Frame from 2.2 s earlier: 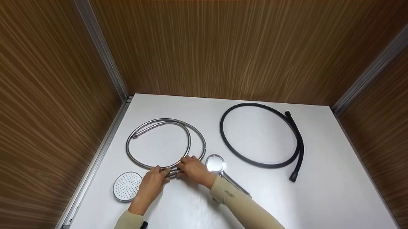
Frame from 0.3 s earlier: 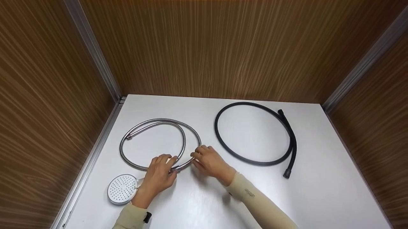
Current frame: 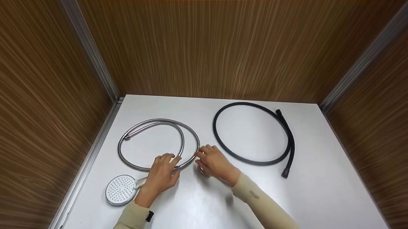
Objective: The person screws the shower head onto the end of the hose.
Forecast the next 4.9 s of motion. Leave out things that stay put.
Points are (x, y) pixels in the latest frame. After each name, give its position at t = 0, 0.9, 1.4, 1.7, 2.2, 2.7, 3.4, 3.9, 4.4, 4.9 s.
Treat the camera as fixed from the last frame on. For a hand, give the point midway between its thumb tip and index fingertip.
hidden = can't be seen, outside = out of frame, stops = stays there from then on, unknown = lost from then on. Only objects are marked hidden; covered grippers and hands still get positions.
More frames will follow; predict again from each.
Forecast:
left hand: (183, 162) (194, 163) (201, 166) (206, 168) (216, 171) (223, 168) (226, 165) (227, 163) (227, 158) (227, 153)
right hand: (199, 156) (214, 155) (225, 155) (230, 156) (240, 157) (246, 156) (258, 158) (266, 160) (274, 162) (281, 165)

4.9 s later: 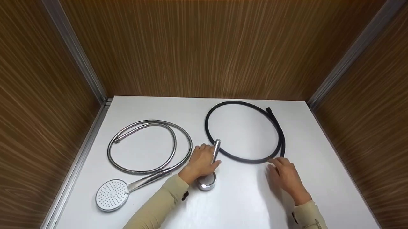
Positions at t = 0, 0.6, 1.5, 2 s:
right hand: (273, 162) (278, 166) stops

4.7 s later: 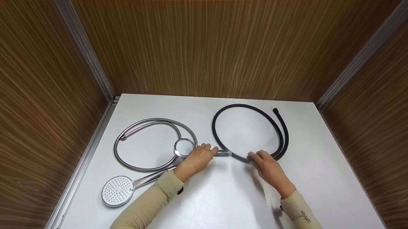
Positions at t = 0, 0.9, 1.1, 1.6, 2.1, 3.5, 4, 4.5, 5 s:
right hand: (253, 157) (238, 154) (236, 155) (232, 155) (231, 153) stops

